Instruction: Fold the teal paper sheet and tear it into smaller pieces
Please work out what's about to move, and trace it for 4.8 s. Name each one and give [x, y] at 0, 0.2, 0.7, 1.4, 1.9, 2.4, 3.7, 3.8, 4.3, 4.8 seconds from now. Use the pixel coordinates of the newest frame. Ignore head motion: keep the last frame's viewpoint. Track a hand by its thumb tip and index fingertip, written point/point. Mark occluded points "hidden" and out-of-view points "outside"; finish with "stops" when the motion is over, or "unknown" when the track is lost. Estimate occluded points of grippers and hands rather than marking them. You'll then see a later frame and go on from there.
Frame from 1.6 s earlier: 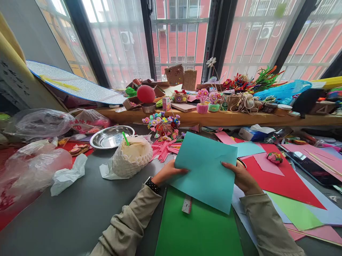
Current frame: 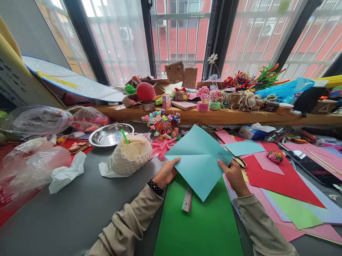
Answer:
teal paper sheet: [200, 159] [197, 160] [199, 160] [195, 163] [189, 164] [187, 164] [208, 201] [210, 202] [210, 207] [211, 206]
left hand: [182, 158]/[182, 156] [184, 161]/[183, 155] [184, 162]/[183, 156] [186, 162]/[183, 153] [173, 150]/[184, 152] [181, 156]/[180, 152] [202, 177]/[200, 180] [200, 174]/[200, 173] [196, 168]/[196, 168] [195, 168]/[196, 171]
right hand: [217, 160]/[217, 157] [216, 161]/[214, 160] [214, 162]/[215, 158] [213, 166]/[210, 152] [211, 174]/[196, 164] [200, 189]/[195, 162] [207, 167]/[204, 162] [206, 167]/[204, 163] stops

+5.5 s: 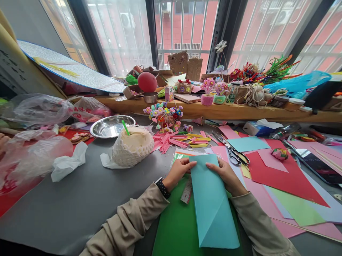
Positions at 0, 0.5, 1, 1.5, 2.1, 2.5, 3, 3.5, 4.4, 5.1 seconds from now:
teal paper sheet: [212, 200] [213, 200] [213, 195] [214, 193] [213, 188] [209, 171] [209, 171] [210, 171] [212, 183] [206, 192]
left hand: [198, 163]/[198, 164] [197, 162]/[196, 165] [201, 168]/[197, 172] [202, 178]/[197, 179] [203, 179]/[197, 179] [199, 167]/[195, 170] [199, 167]/[195, 170] [200, 168]/[194, 171] [200, 177]/[196, 177] [192, 157]/[191, 162]
right hand: [207, 163]/[204, 159] [209, 163]/[207, 159] [211, 161]/[210, 158] [212, 159]/[212, 157] [214, 158]/[214, 154] [207, 165]/[206, 161] [207, 165]/[207, 161] [210, 161]/[208, 160] [214, 160]/[213, 157] [208, 164]/[203, 162]

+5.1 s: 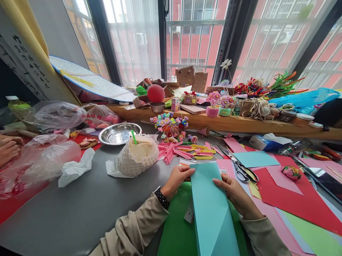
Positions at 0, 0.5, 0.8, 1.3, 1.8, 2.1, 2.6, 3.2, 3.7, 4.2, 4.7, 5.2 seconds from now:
teal paper sheet: [212, 210] [213, 213] [214, 213] [215, 215] [215, 219] [215, 222] [217, 224] [215, 228] [216, 228] [217, 229] [218, 227] [217, 222]
left hand: [198, 170]/[197, 175] [201, 175]/[197, 180] [200, 173]/[198, 177] [201, 174]/[199, 178] [201, 181]/[198, 182] [201, 183]/[197, 185] [201, 185]/[196, 186] [202, 189]/[200, 190] [201, 188]/[200, 189] [201, 189]/[200, 189] [201, 184]/[199, 185] [198, 177]/[197, 177]
right hand: [214, 179]/[209, 176] [217, 175]/[216, 178] [217, 176]/[217, 178] [217, 176]/[217, 178] [214, 179]/[215, 182] [213, 182]/[212, 185] [213, 182]/[213, 185] [209, 185]/[211, 187] [210, 183]/[212, 185] [211, 181]/[211, 184] [210, 183]/[213, 187] [210, 186]/[216, 191]

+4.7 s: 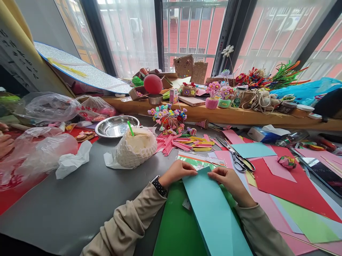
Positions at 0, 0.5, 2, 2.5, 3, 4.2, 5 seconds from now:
teal paper sheet: [214, 213] [213, 208] [211, 182] [209, 175] [206, 169] [205, 159] [205, 154]
left hand: [198, 174]/[197, 175] [196, 167]/[195, 168] [201, 174]/[196, 177] [199, 168]/[195, 171] [197, 164]/[194, 166] [198, 165]/[195, 166] [198, 169]/[191, 174]
right hand: [208, 173]/[211, 177] [207, 175]/[214, 180] [219, 163]/[219, 167] [217, 164]/[218, 170] [215, 165]/[218, 172] [214, 166]/[216, 171] [214, 168]/[214, 169]

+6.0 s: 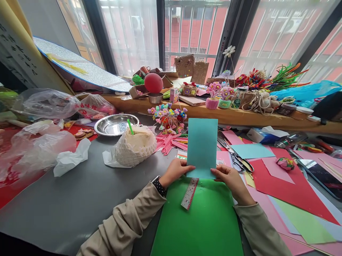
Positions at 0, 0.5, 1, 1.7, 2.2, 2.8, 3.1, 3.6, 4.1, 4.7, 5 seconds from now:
teal paper sheet: [202, 149] [203, 148] [212, 152] [214, 151] [215, 155] [214, 159] [212, 167] [201, 195] [202, 205] [211, 213] [213, 214]
left hand: [197, 168]/[191, 174] [196, 166]/[191, 172] [198, 166]/[193, 171] [204, 173]/[203, 171] [206, 179]/[204, 161] [204, 182]/[206, 168] [193, 157]/[200, 165] [199, 166]/[191, 174] [197, 164]/[191, 170] [199, 177]/[197, 179] [199, 181]/[195, 181]
right hand: [211, 170]/[213, 173] [210, 171]/[214, 176] [213, 170]/[213, 171] [213, 165]/[214, 169] [220, 162]/[225, 165] [244, 157]/[247, 159] [243, 157]/[245, 158] [217, 165]/[215, 164] [212, 169]/[209, 168] [206, 177]/[209, 180] [206, 177]/[209, 181]

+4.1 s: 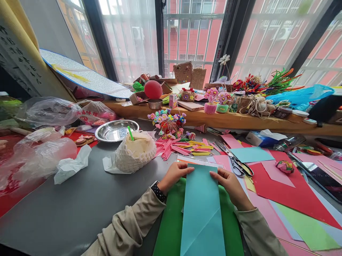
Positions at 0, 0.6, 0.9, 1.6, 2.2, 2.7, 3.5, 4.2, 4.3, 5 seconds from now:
teal paper sheet: [203, 211] [211, 220] [213, 221] [211, 220] [208, 217] [209, 218] [209, 219] [209, 219] [209, 218] [208, 221]
left hand: [196, 169]/[190, 175] [199, 183]/[196, 184] [198, 186]/[195, 187] [200, 180]/[195, 185] [200, 184]/[196, 187] [200, 183]/[197, 186] [200, 183]/[197, 185] [201, 184]/[197, 185] [201, 183]/[196, 184] [201, 184]/[188, 181]
right hand: [211, 173]/[208, 173] [206, 182]/[209, 185] [206, 182]/[209, 186] [205, 180]/[210, 187] [204, 178]/[210, 185] [204, 178]/[203, 180] [204, 179]/[202, 180] [203, 179]/[206, 185] [203, 178]/[206, 185] [202, 183]/[203, 191]

